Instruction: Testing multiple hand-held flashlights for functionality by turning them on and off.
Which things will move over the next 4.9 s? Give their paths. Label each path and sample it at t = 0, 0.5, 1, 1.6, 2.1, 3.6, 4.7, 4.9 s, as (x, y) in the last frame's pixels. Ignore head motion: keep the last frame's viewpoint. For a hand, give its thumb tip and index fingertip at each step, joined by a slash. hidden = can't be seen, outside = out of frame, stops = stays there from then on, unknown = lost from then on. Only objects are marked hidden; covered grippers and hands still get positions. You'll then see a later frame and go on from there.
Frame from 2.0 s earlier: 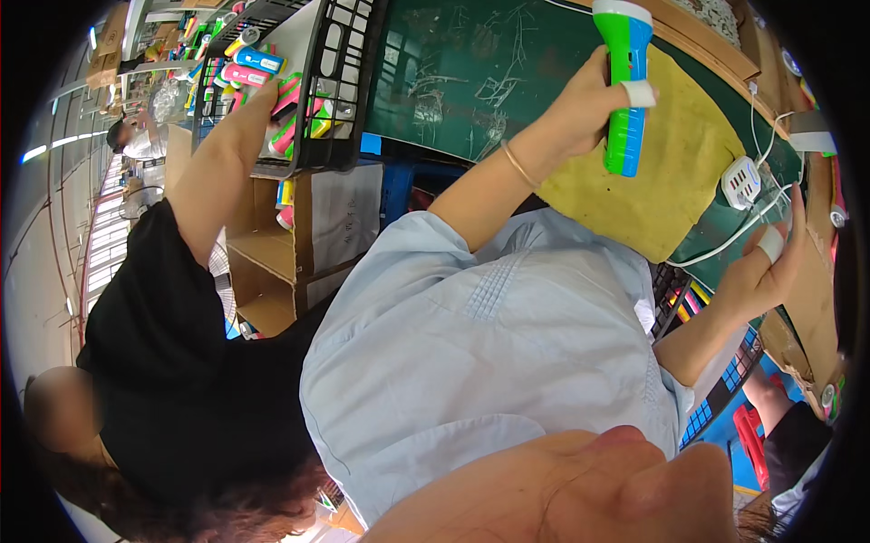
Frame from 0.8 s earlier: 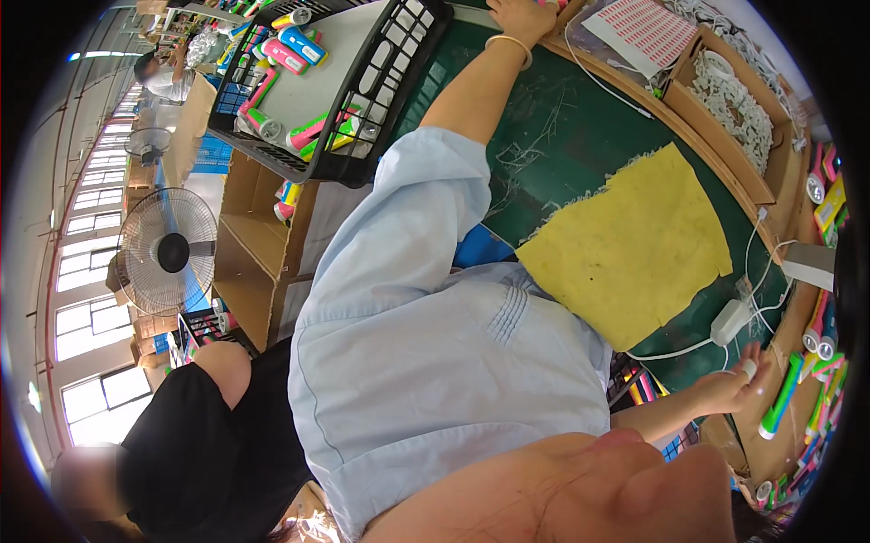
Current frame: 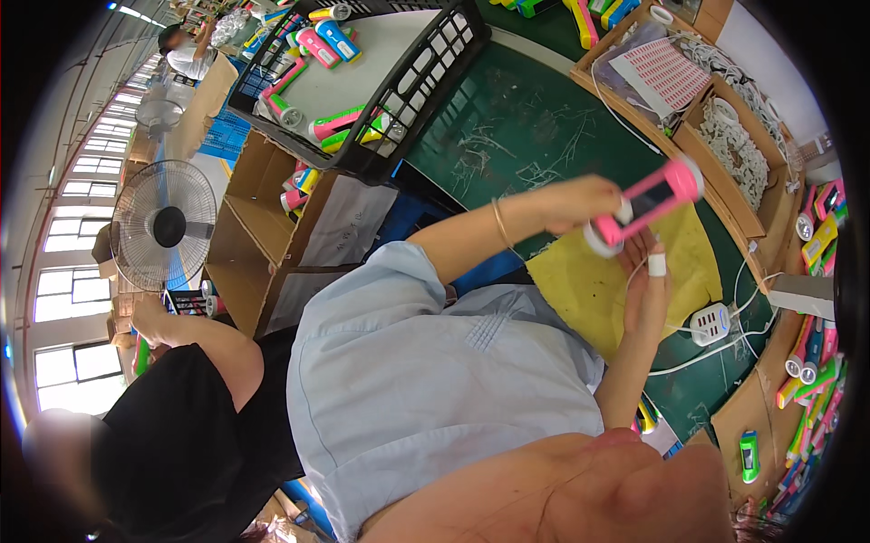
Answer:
pink and blue flashlight: (651, 200) (676, 288) (687, 288) (659, 273) (639, 271) (616, 320) (660, 232) (661, 197)
white charging cable: (635, 274) (682, 351) (681, 360) (656, 370) (676, 368) (659, 260) (682, 314) (674, 309)
left hand: (624, 213)/(627, 216) outside (662, 159)/(670, 170) (668, 288)/(670, 266) (664, 271)/(670, 265) (639, 331)/(636, 327) (678, 236)/(669, 199) (682, 210)/(655, 142)
right hand: (654, 244)/(643, 227) (677, 282)/(673, 273) (680, 283)/(676, 283) (632, 298)/(679, 290) (658, 318)/(668, 299) (663, 277)/(645, 272) (679, 317)/(685, 296) (680, 317)/(682, 299)

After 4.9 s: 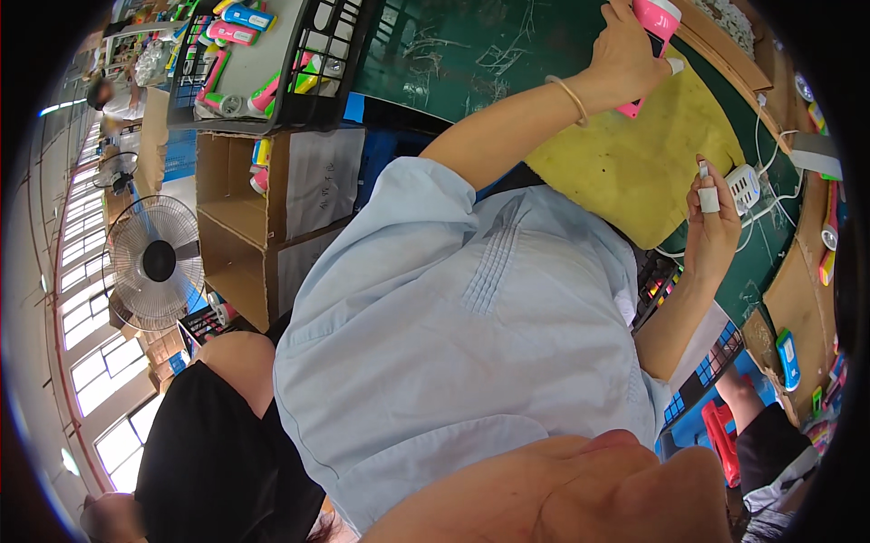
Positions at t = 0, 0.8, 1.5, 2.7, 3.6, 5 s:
pink and blue flashlight: (647, 52) (660, 87) (622, 73) (652, 129) (661, 123) (814, 306)
white charging cable: (703, 171) (638, 180) (685, 209) (702, 162) (677, 143) (760, 281)
white USB charging hub: (742, 189) (742, 189) (742, 189) (742, 189) (742, 189) (750, 215)
left hand: (676, 61)/outside (663, 42)/(686, 69) outside/(642, 33) (666, 155)/(668, 95) (669, 162)/(649, 101) outside
right hand: (709, 182)/(705, 162) (653, 180)/(652, 165) (614, 226)/(615, 210) (702, 177)/(689, 173) (679, 144)/(681, 144) (794, 275)/(800, 268)

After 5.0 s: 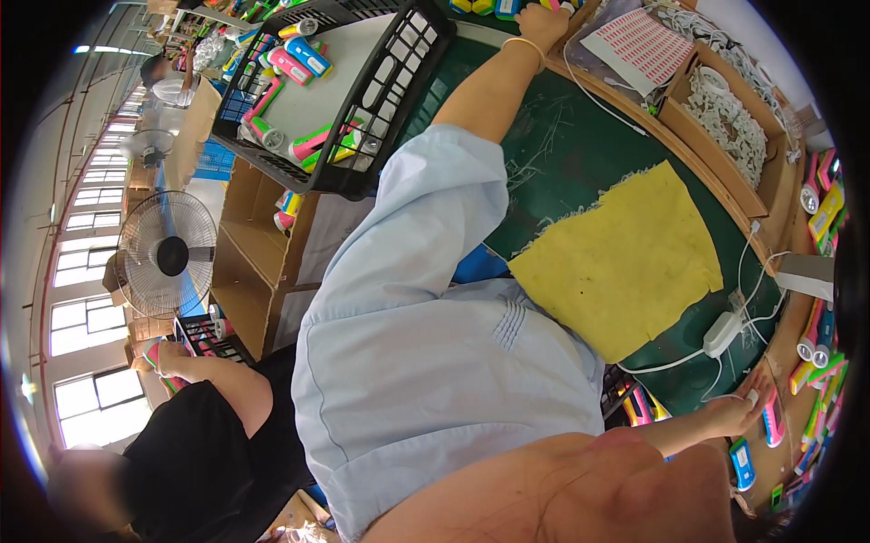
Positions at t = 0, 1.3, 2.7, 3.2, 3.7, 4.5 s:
pink and yellow flashlight: (555, 5) (652, 239) (633, 223) (601, 349) (618, 263) (624, 243)
white charging cable: (720, 394) (653, 350) (660, 350) (662, 348) (642, 309) (635, 270)
white USB charging hub: (722, 333) (710, 314) stops
left hand: (560, 8)/(536, 14) (679, 221)/(680, 230) (633, 180)/(665, 205) (597, 366)/(634, 347) (624, 302)/(633, 236) (627, 283)/(630, 220)
right hand: (755, 389)/(764, 382) (640, 306)/(644, 288) (596, 335)/(595, 317) (596, 316)/(614, 290) (639, 320)/(631, 317) (636, 285)/(639, 285)

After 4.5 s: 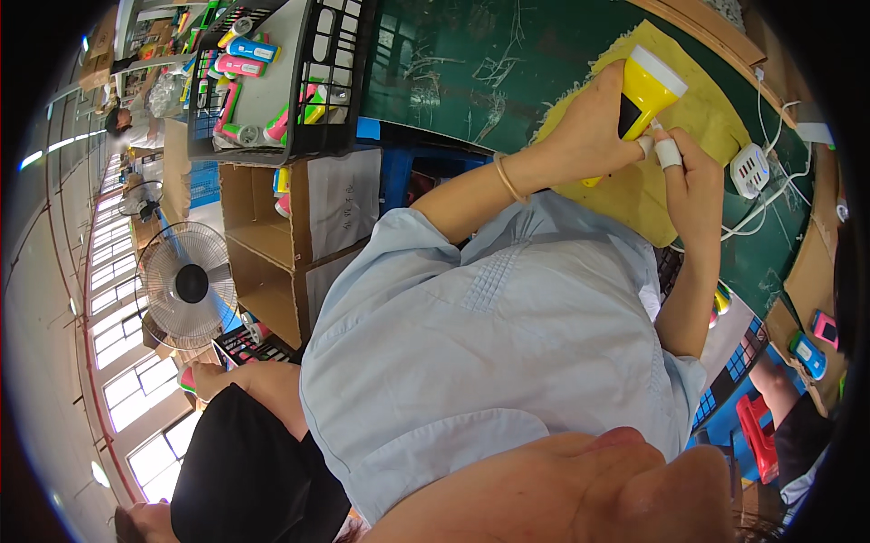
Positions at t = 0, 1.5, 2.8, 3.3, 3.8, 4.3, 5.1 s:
pink and yellow flashlight: (635, 111) (278, 46) stops
green and blue flashlight: hidden outside (657, 85) (644, 43) (652, 98) (656, 94) (626, 103)
white charging cable: (657, 129) (725, 220) (693, 168) (702, 159) (668, 128) (678, 136) (721, 222)
left hand: (653, 147)/(631, 77) outside (682, 70)/(676, 60) (671, 57)/(620, 6) (676, 77)/(675, 74) (667, 57)/(672, 59) (554, 30)/(651, 55)
right hand: (664, 145)/(667, 146) (691, 123)/(679, 106) (693, 170)/(687, 145) (705, 166)/(698, 155) (685, 145)/(682, 128) (686, 162)/(689, 146) (609, 217)/(631, 188)

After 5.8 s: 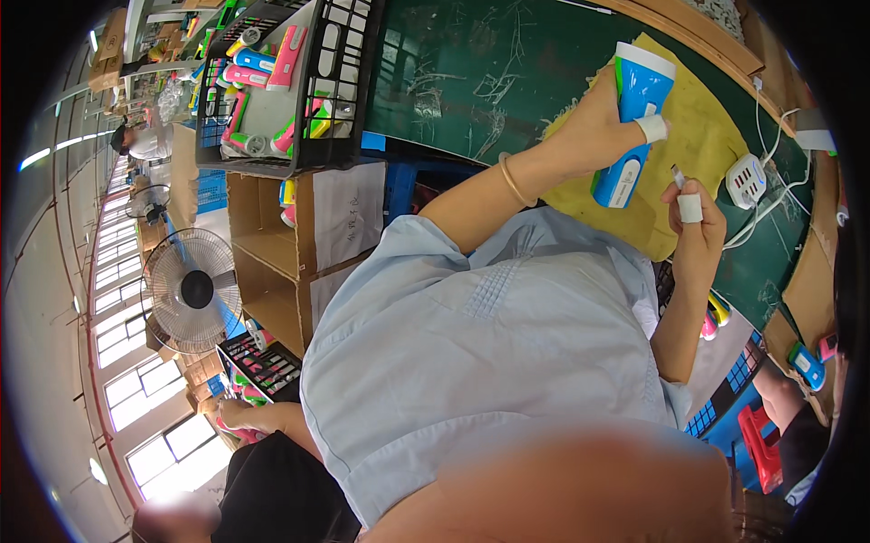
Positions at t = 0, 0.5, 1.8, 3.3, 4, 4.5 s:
green and blue flashlight: (633, 126) (639, 142) (652, 129) (703, 161) (728, 155) hidden
white charging cable: (678, 178) (668, 146) (680, 141) hidden (683, 262) (762, 247)
white USB charging hub: (745, 181) (745, 181) (745, 181) (745, 181) (745, 181) (759, 197)
left hand: (661, 134)/(645, 89) (663, 172)/(646, 115) (660, 161)/(647, 96) (672, 65)/(697, 105) (663, 42)/(664, 56) outside
right hand: (685, 188)/(669, 188) (677, 166)/(678, 161) (679, 149)/(684, 150) (673, 176)/(661, 156) (754, 194)/(721, 169) (782, 228)/(787, 205)

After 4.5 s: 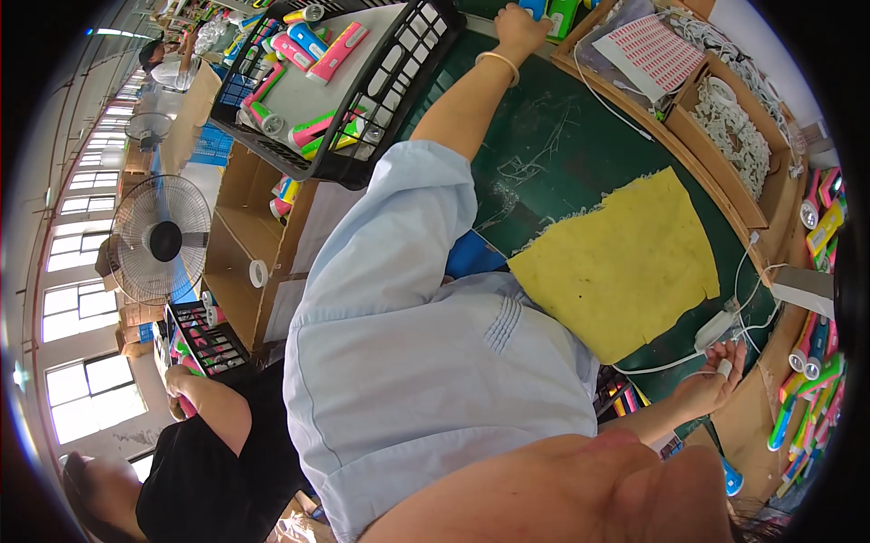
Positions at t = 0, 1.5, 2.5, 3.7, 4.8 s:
blue and yellow flashlight: (533, 10) (624, 276) (657, 187) (635, 244) (640, 257)
white charging cable: (703, 372) (700, 257) (656, 315) (633, 311) (668, 309)
left hand: (551, 25)/(526, 18) (643, 299)/(644, 273) (675, 205)/(652, 131) (634, 178)/(672, 218) (650, 276)/(667, 233)
right hand: (727, 361)/(739, 343) (687, 273)/(682, 254) (656, 325)/(659, 311) (593, 306)/(633, 289) (663, 316)/(655, 307)

